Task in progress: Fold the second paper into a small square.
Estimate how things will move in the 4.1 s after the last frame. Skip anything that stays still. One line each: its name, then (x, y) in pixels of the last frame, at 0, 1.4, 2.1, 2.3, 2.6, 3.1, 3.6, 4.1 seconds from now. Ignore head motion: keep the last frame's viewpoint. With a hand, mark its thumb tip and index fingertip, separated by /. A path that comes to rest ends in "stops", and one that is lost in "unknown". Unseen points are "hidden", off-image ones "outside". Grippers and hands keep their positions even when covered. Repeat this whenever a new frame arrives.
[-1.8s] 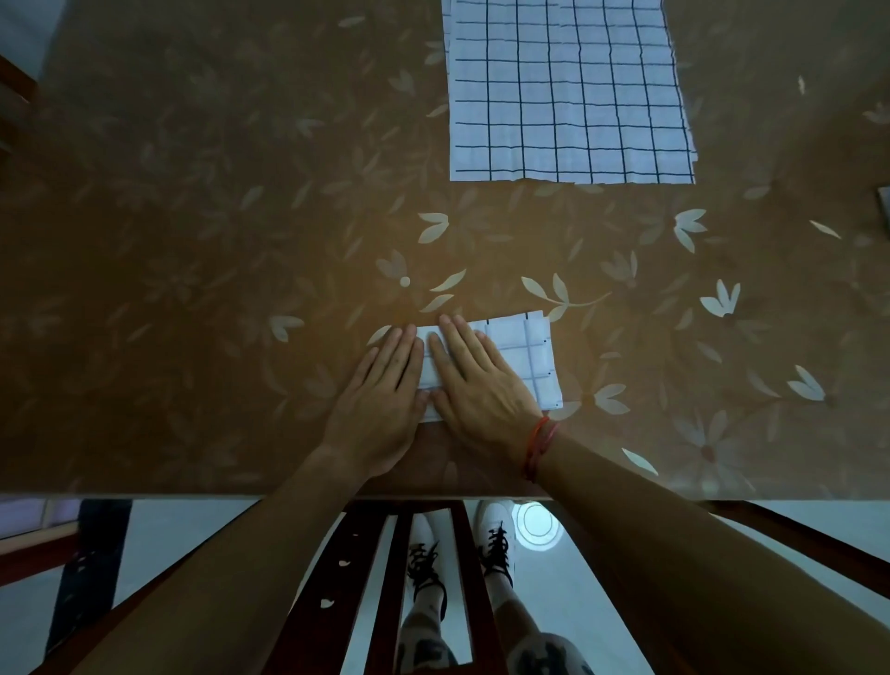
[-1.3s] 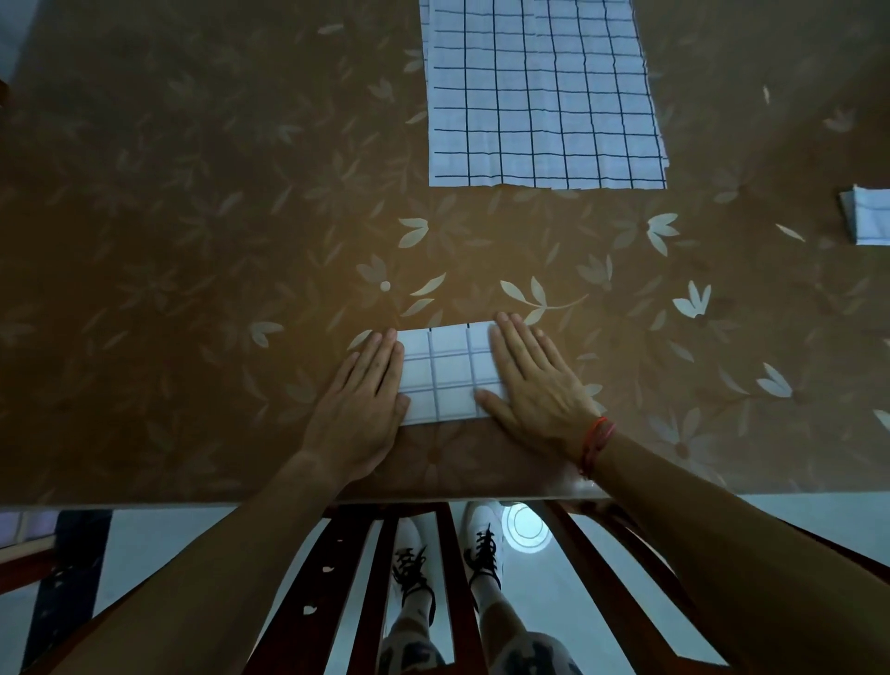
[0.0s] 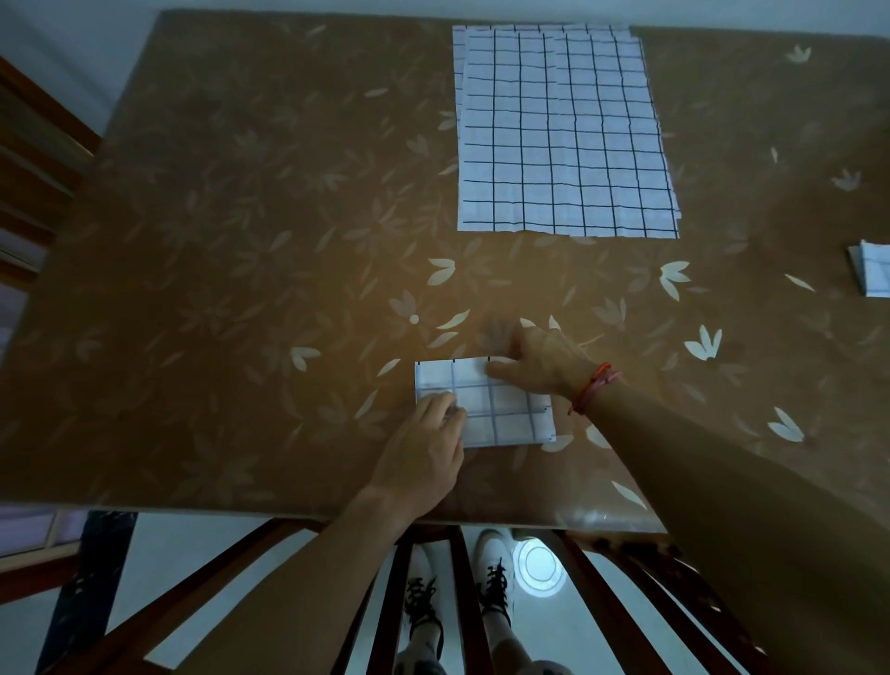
white grid-patterned paper: (484, 401) (509, 415) (501, 436) (501, 422) (499, 414) (495, 407) (497, 407) (502, 405)
left hand: (461, 430)/(464, 409) (457, 464)/(470, 438) (449, 458)/(460, 453) (454, 443)/(454, 445) (453, 427)/(450, 430) (451, 420)/(447, 391) (454, 425)/(455, 396) (455, 421)/(454, 385)
right hand: (486, 362)/(496, 344) (539, 450)/(534, 417) (552, 484)/(531, 444) (542, 460)/(528, 447) (532, 430)/(535, 436) (528, 408)/(533, 408) (530, 405)/(544, 393) (469, 417)/(473, 376)

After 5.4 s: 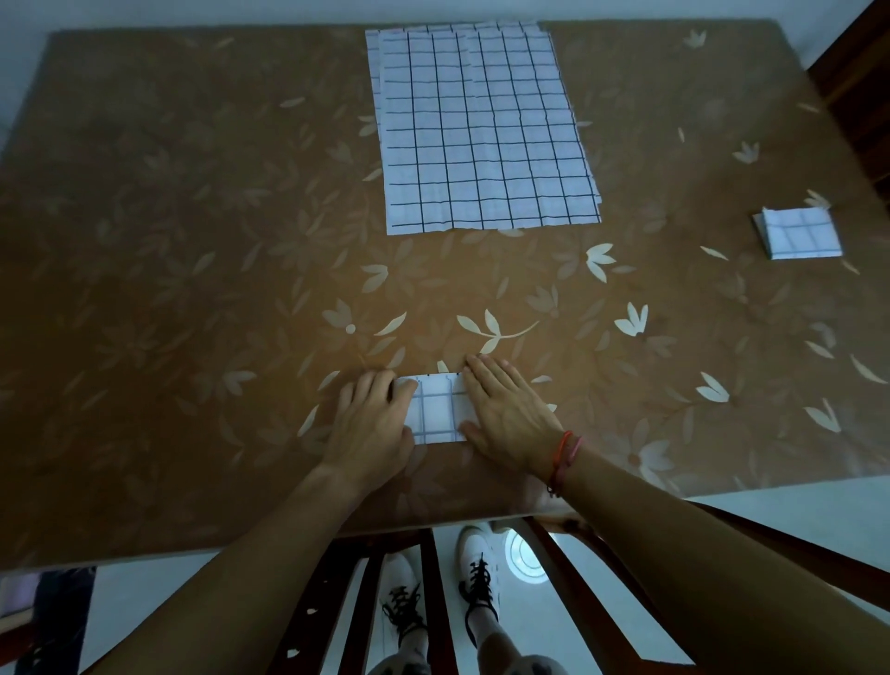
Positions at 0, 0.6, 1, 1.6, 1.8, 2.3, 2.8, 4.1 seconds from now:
white grid-patterned paper: (438, 408) (441, 408) (441, 408) (449, 429) (446, 431) (454, 425) (504, 405) (573, 386)
left hand: (397, 430)/(407, 390) (397, 412)/(403, 377) (394, 408)/(400, 363) (391, 415)/(410, 403) (390, 414)/(409, 406) (410, 402)/(421, 380) (465, 412)/(462, 407) (538, 379)/(535, 372)
right hand: (460, 415)/(464, 358) (462, 409)/(452, 356) (465, 409)/(450, 359) (471, 408)/(449, 375) (465, 410)/(443, 384) (453, 398)/(446, 385) (531, 406)/(540, 405) (604, 382)/(604, 384)

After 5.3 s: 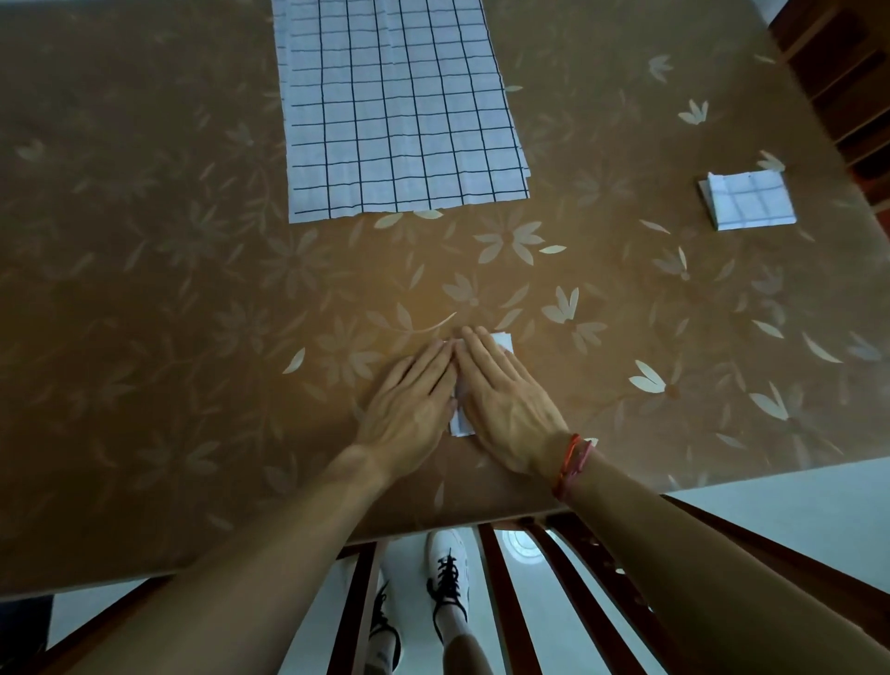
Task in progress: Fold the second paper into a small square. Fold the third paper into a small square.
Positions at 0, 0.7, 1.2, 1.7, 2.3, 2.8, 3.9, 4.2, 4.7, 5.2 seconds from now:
white grid-patterned paper: (477, 384) (476, 385) (483, 384) (483, 383) (485, 383) (486, 381) (495, 381) stops
white grid-patterned paper: (402, 100) (402, 100) (402, 100) (402, 100) (402, 100) (402, 100) (402, 99) (403, 102) (400, 108) (373, 125)
left hand: (449, 394)/(450, 358) (459, 409)/(451, 348) (453, 376)/(445, 334) (438, 377)/(445, 380) (430, 377)/(442, 376) (432, 373)/(442, 374) (346, 220)/(340, 184) (356, 210)/(340, 165) (350, 206)/(325, 168) (254, 206)/(274, 187)
right hand: (464, 389)/(466, 345) (489, 406)/(508, 349) (525, 383)/(518, 358) (528, 366)/(530, 378) (536, 370)/(528, 383) (533, 367)/(525, 382) (450, 214)/(465, 177) (429, 205)/(449, 155) (423, 201)/(449, 174) (446, 207)/(442, 156)

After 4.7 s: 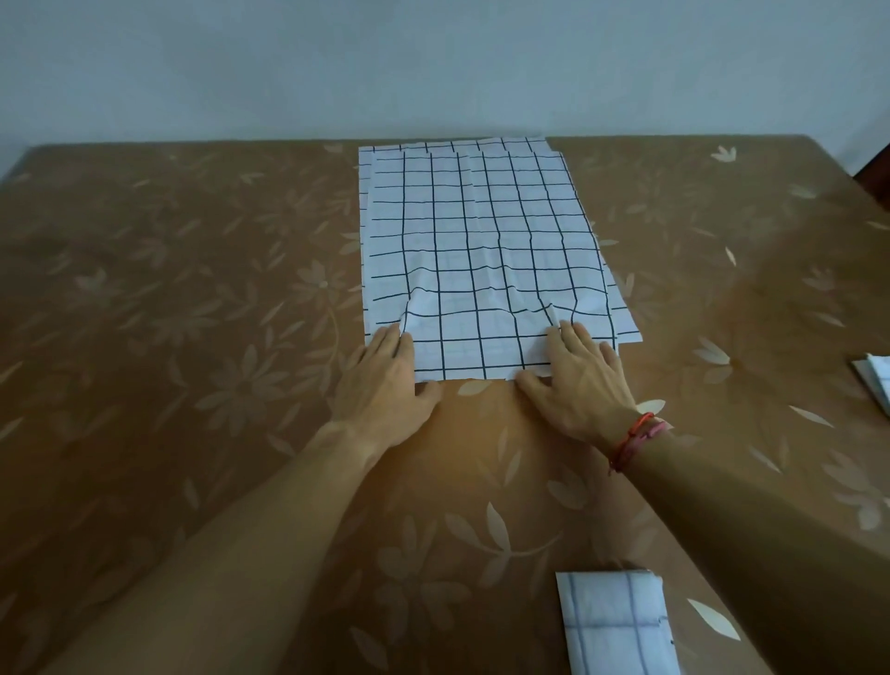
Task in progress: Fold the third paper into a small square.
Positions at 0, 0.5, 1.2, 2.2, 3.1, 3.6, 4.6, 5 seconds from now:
white grid-patterned paper: (485, 256) (451, 272) (154, 512) hidden outside outside outside outside
left hand: (434, 370)/(408, 322) (328, 375)/(353, 352) outside/(23, 562) outside outside outside outside outside
right hand: (519, 367)/(546, 334) (557, 384)/(555, 325) (520, 525)/(530, 534) outside (461, 618)/(474, 592) outside outside outside

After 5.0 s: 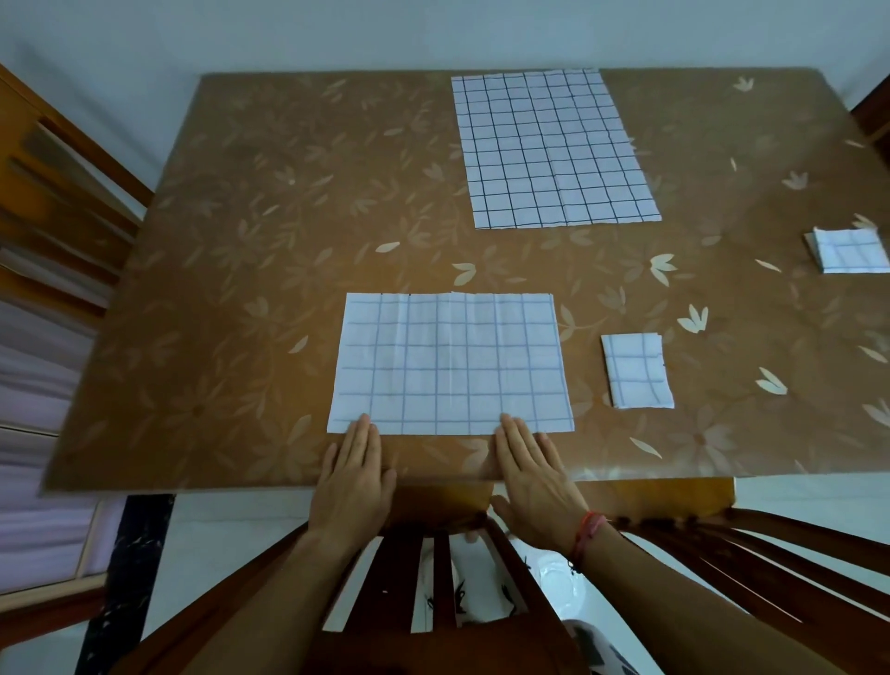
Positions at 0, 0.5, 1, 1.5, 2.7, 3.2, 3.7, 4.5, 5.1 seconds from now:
white grid-patterned paper: (451, 362) (450, 362) (451, 362) (449, 360) (473, 363) (475, 391) (482, 427) (469, 377) (467, 376)
left hand: (393, 462)/(373, 421) (378, 459)/(350, 420) (474, 445)/(465, 402) (470, 445)/(465, 402) (482, 447)/(474, 393) (432, 469)/(458, 424) (400, 484)/(414, 464) (398, 404)/(397, 412) (403, 424)/(393, 405)
right hand: (499, 497)/(504, 432) (539, 485)/(556, 423) (555, 422)/(551, 409) (564, 379)/(573, 387) (530, 429)/(522, 420) (565, 435)/(571, 389) (571, 474)/(558, 461) (533, 396)/(544, 396) (534, 387)/(550, 385)

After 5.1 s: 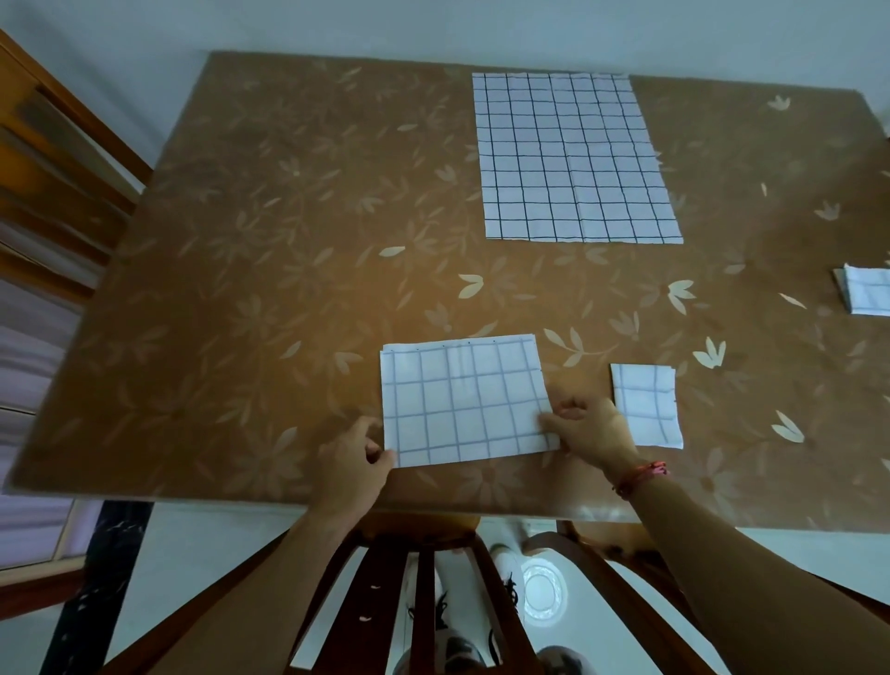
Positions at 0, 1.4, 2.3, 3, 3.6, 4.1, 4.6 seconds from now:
left hand: (394, 446)/(385, 425) (465, 517)/(457, 459) (422, 511)/(407, 461) (466, 483)/(450, 446) (477, 486)/(473, 437) (475, 485)/(471, 437) (471, 479)/(460, 427)
right hand: (536, 417)/(553, 414) (468, 504)/(473, 451) (503, 516)/(524, 458) (537, 491)/(537, 447) (560, 399)/(556, 410) (528, 375)/(541, 389) (543, 413)/(551, 419)

